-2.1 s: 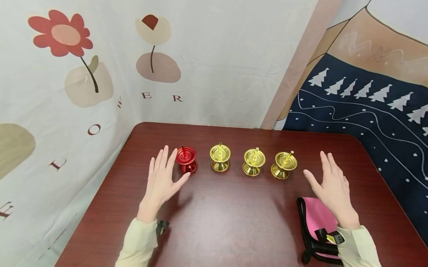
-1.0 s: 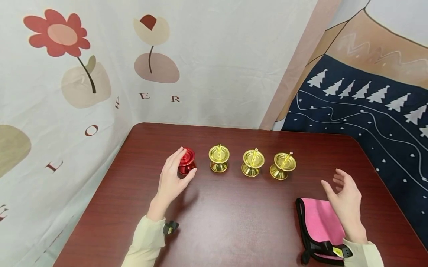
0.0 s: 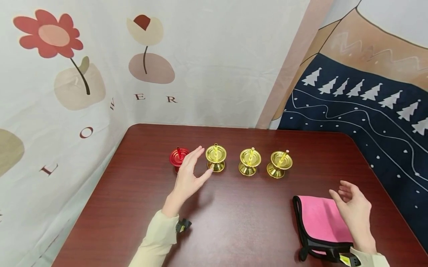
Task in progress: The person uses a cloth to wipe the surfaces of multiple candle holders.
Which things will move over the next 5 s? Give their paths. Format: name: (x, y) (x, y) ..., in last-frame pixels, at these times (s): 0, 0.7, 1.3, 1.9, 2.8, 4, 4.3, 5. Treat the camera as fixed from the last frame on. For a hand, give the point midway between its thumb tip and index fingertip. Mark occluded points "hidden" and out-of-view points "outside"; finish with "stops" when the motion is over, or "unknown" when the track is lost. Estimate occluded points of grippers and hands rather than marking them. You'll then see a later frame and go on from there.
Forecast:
left hand: (202, 160) (224, 165) (250, 175) (269, 183) (273, 173) (273, 167) stops
right hand: (332, 187) (334, 198) (335, 202) (336, 204) stops

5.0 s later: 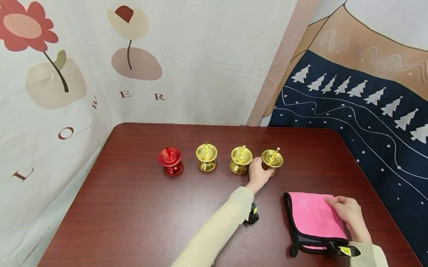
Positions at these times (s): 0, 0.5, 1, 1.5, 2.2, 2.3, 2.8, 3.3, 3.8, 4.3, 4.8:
gold candle holder: (271, 162) (275, 164) (276, 168) (273, 173) (267, 170) (267, 170) (270, 170) (268, 170) (264, 170) (260, 170) (258, 169)
pink cloth with black trim: (315, 221) (315, 221) (315, 221) (316, 218) (316, 208) (316, 207) (316, 206) (313, 197) (308, 187) (295, 179) (284, 176)
left hand: (265, 165) (271, 167) (271, 171) (267, 177) (263, 174) (264, 174) (266, 175) (263, 174) (259, 173) (254, 173) (252, 172)
right hand: (324, 201) (323, 202) (324, 200) (325, 196) (329, 188) (329, 188) (330, 187) (329, 182) (327, 175) (310, 170) (296, 171)

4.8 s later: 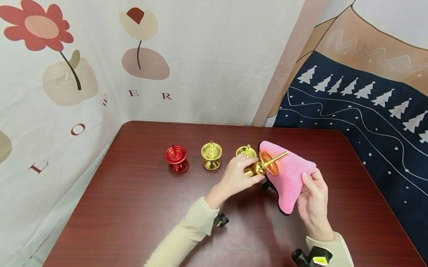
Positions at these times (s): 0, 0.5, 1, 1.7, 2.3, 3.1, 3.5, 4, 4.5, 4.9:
gold candle holder: (262, 167) (262, 166) (266, 168) (266, 170) (262, 167) (262, 169) (261, 168) (258, 162) (255, 160) (254, 159)
pink cloth with black trim: (288, 174) (285, 174) (284, 175) (285, 172) (287, 172) (279, 173) (284, 167) (282, 170) (280, 172) (278, 170)
left hand: (256, 170) (257, 170) (260, 171) (260, 173) (255, 170) (256, 172) (255, 170) (251, 165) (249, 162) (249, 161)
right hand: (299, 170) (287, 171) (281, 168) (286, 165) (296, 164) (277, 168) (288, 162) (280, 166) (264, 172) (270, 170)

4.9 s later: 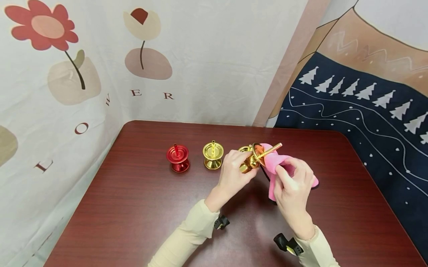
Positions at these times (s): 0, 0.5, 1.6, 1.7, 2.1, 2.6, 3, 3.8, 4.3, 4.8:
gold candle holder: (255, 159) (255, 158) (254, 158) (255, 157) (254, 158) (257, 160) (258, 160) (263, 171) (263, 169) (259, 163)
pink cloth with black trim: (280, 170) (274, 170) (276, 167) (278, 171) (281, 176) (279, 184) (277, 181) (283, 167) (281, 170) (284, 182)
left hand: (250, 161) (250, 161) (249, 159) (249, 159) (248, 159) (249, 159) (251, 160) (257, 175) (257, 173) (255, 166)
right hand: (272, 169) (272, 169) (279, 161) (277, 164) (278, 168) (276, 169) (274, 170) (286, 162) (280, 166) (284, 172)

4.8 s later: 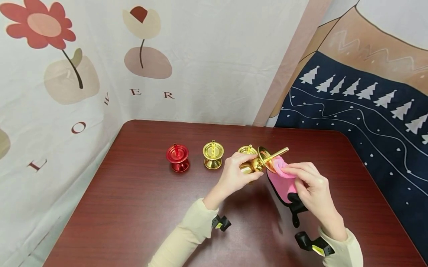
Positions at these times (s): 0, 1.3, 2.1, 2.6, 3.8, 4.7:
gold candle holder: (259, 163) (255, 155) (264, 156) (270, 156) (277, 153) (279, 150)
pink cloth with black trim: (285, 183) (278, 183) (270, 182) (272, 182) (276, 178) (277, 177)
left hand: (255, 166) (250, 159) (255, 164) (259, 166) (257, 164) (258, 160)
right hand: (285, 173) (283, 171) (274, 171) (279, 170) (284, 169) (285, 167)

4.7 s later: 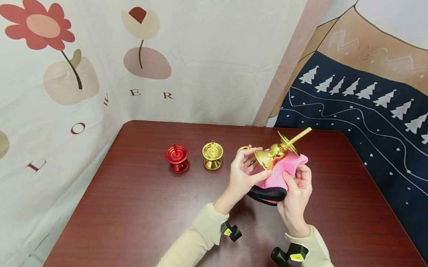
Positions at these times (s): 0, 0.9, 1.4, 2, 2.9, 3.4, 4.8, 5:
gold candle holder: (278, 151) (274, 150) (265, 146) (264, 146) (269, 153) (264, 145) (262, 151) (261, 150)
pink cloth with black trim: (277, 178) (275, 177) (271, 174) (268, 175) (266, 182) (264, 183) (268, 172) (268, 172)
left hand: (258, 161) (255, 161) (247, 157) (246, 156) (246, 160) (245, 156) (248, 161) (247, 160)
right hand: (284, 168) (278, 168) (273, 168) (271, 167) (271, 161) (270, 164) (264, 164) (265, 164)

